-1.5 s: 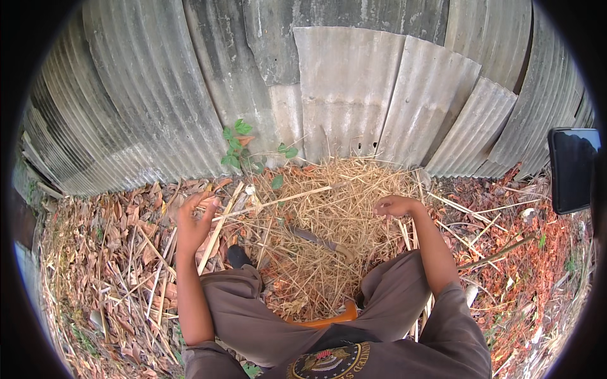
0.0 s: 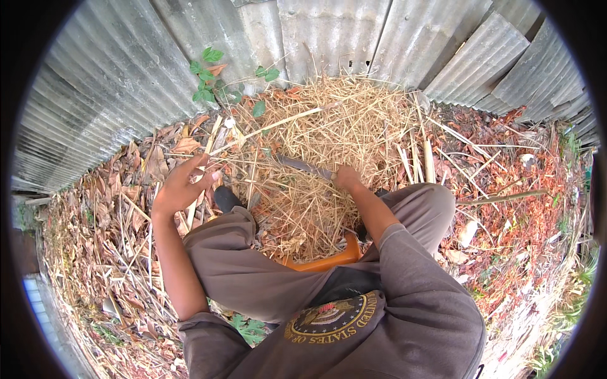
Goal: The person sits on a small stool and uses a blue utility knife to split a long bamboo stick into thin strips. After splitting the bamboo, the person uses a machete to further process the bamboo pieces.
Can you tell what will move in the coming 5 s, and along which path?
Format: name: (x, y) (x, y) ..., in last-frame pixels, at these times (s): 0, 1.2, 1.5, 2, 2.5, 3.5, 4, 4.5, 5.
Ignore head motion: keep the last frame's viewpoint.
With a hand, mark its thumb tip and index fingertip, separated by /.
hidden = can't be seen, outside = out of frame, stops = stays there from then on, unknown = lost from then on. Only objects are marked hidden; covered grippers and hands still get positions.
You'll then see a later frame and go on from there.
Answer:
long bamboo strip: (258, 132) (282, 130) (278, 130) (280, 127) (272, 127) (267, 115) (300, 64) (327, 124) (333, 146)
machete: (315, 171) (437, 214) (431, 213) (430, 204) (430, 204) (430, 204) hidden hidden hidden
blue utility knife: hidden (407, 229) (407, 229) (404, 230) hidden hidden (471, 113) (438, 72) (388, 96)
left hand: (217, 176)/(206, 158) (214, 181)/(209, 165) (217, 183)/(210, 168) (219, 184)/(214, 166) (245, 158)/(238, 145) (255, 127)/(258, 119) (279, 91)/(280, 70) (313, 158)/(309, 128) (330, 159)/(336, 153)
right hand: (336, 180)/(341, 171) (429, 237)/(431, 236) (419, 239)/(425, 234) (406, 231)/(406, 232) (408, 230)/(407, 228) (411, 231)/(408, 233) (451, 102)/(446, 98) (405, 51)/(397, 54) (358, 100)/(357, 100)

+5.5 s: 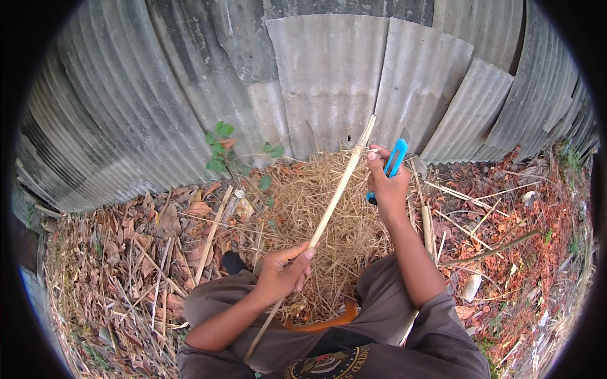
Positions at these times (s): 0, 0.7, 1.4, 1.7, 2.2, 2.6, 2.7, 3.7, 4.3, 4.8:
long bamboo strip: (316, 238) (309, 248) (311, 246) (323, 240) (313, 235) (291, 240) (290, 232) (289, 242) (300, 250) (301, 249)
blue utility knife: (393, 165) (415, 153) (358, 171) (380, 159) (383, 156) (336, 198) (330, 208) (327, 210) (346, 183) (346, 185)
left hand: (310, 254)/(317, 243) (304, 257)/(313, 255) (300, 252)/(312, 253) (306, 261)/(317, 263) (299, 258)/(311, 260) (283, 245)/(297, 251) (282, 243)/(296, 248) (280, 247)/(296, 256) (289, 263)/(302, 274) (289, 265)/(301, 276)
right hand: (368, 155)/(369, 152) (397, 149)/(398, 152) (339, 165)/(340, 175) (366, 144)/(363, 152) (382, 140)/(369, 149) (322, 203)/(338, 204) (315, 216)/(336, 215) (311, 218)/(336, 215) (327, 190)/(352, 195) (328, 194)/(354, 194)

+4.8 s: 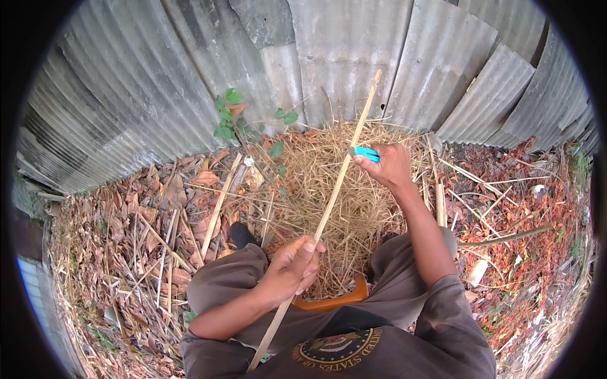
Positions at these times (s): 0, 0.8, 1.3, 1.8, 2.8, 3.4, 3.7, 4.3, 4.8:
long bamboo strip: (323, 221) (328, 225) (348, 226) (358, 231) (356, 228) (351, 220) (402, 229) (307, 197) (306, 182)
blue utility knife: (369, 154) (368, 145) (399, 128) (411, 132) (412, 126) (399, 121) (399, 120) (398, 119) (338, 187)
left hand: (310, 239)/(322, 251) (320, 239)/(332, 249) (334, 258)/(344, 268) (339, 261)/(347, 272) (337, 263)/(344, 273) (332, 258)/(340, 270) (339, 288)/(346, 298) (302, 227)/(315, 224) (301, 217)/(304, 206)
right hand: (351, 162)/(376, 165) (355, 151)/(377, 147) (391, 130)/(405, 132) (402, 131)/(414, 135) (403, 127)/(417, 128) (400, 112)/(403, 140) (438, 120)/(444, 140) (387, 117)/(403, 137) (323, 205)/(354, 191)

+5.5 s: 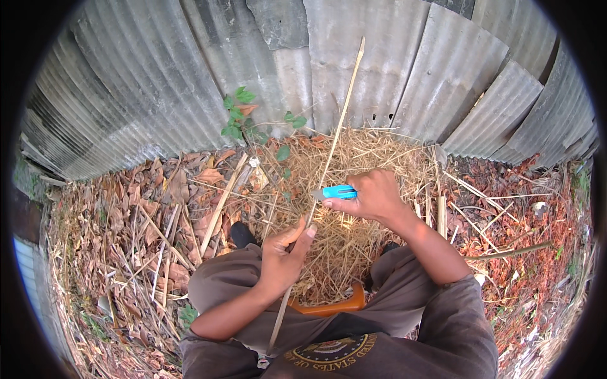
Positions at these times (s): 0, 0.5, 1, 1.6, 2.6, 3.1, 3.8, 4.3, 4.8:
long bamboo strip: (318, 194) (320, 203) (329, 209) (352, 224) (352, 229) (342, 210) (316, 196) (319, 205) (321, 213)
blue utility knife: (341, 192) (352, 172) (365, 162) (408, 134) (420, 134) (396, 158) (334, 218) (337, 211) (350, 185)
left hand: (311, 232)/(313, 222) (313, 239)/(316, 232) (317, 252)/(318, 243) (332, 275)/(334, 265) (331, 277)/(334, 272) (319, 256)/(327, 246) (307, 244)/(308, 231) (310, 249)/(311, 237) (311, 256)/(313, 247)
right hand: (327, 204)/(359, 194) (338, 186)/(370, 180) (349, 171)/(379, 167) (394, 136)/(414, 140) (422, 130)/(437, 149) (432, 124)/(442, 151) (322, 235)/(354, 220) (325, 226)/(357, 214) (340, 187)/(368, 185)

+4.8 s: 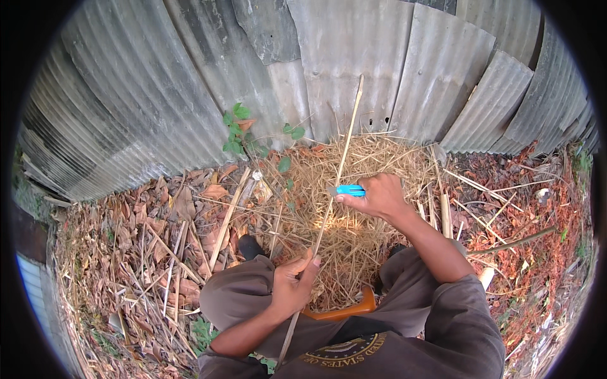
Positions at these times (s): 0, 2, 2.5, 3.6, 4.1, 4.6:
long bamboo strip: (325, 220) (358, 250) (354, 240) (331, 210) (332, 222) (338, 228)
blue utility knife: (352, 190) (436, 129) (429, 133) (355, 195) (355, 190) (360, 180)
left hand: (318, 262)/(319, 253) (316, 311)/(323, 303) (354, 249)/(360, 244) (334, 222)/(332, 207) (335, 232)/(338, 218) (339, 242)/(341, 227)
right hand: (341, 194)/(369, 190) (425, 121)/(416, 131) (417, 122)/(415, 132) (341, 207)/(363, 195) (341, 203)/(365, 189) (348, 192)/(372, 179)

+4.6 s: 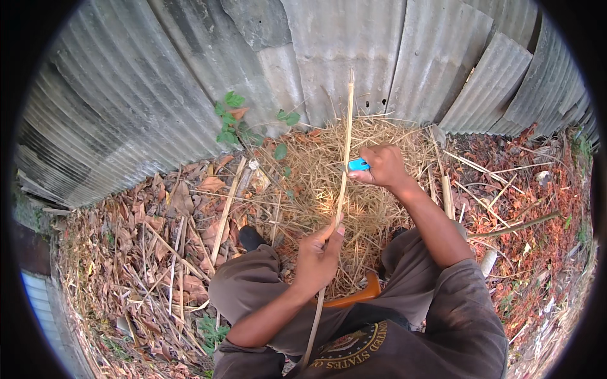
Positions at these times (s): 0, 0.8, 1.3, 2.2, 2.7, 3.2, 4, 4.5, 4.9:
long bamboo strip: (339, 216) (356, 234) (368, 235) (355, 236) (347, 244) (352, 239) (363, 236) (354, 223) (334, 201)
blue utility knife: (359, 165) (391, 139) (406, 126) (409, 129) (414, 133) (425, 114) (445, 104) (431, 124) (401, 131)
left hand: (341, 231)/(342, 215) (353, 258)/(355, 244) (363, 260)/(363, 247) (351, 252)/(351, 239) (349, 249)/(348, 237) (350, 248)/(350, 238) (364, 248)/(369, 235) (349, 250)/(356, 235) (327, 232)/(337, 218)
right hand: (347, 178)/(371, 164) (382, 137)/(398, 136) (397, 127)/(412, 127) (399, 131)/(415, 130) (406, 131)/(417, 137) (408, 109)/(407, 116) (433, 98)/(429, 107) (434, 129)/(438, 135) (388, 135)/(403, 144)

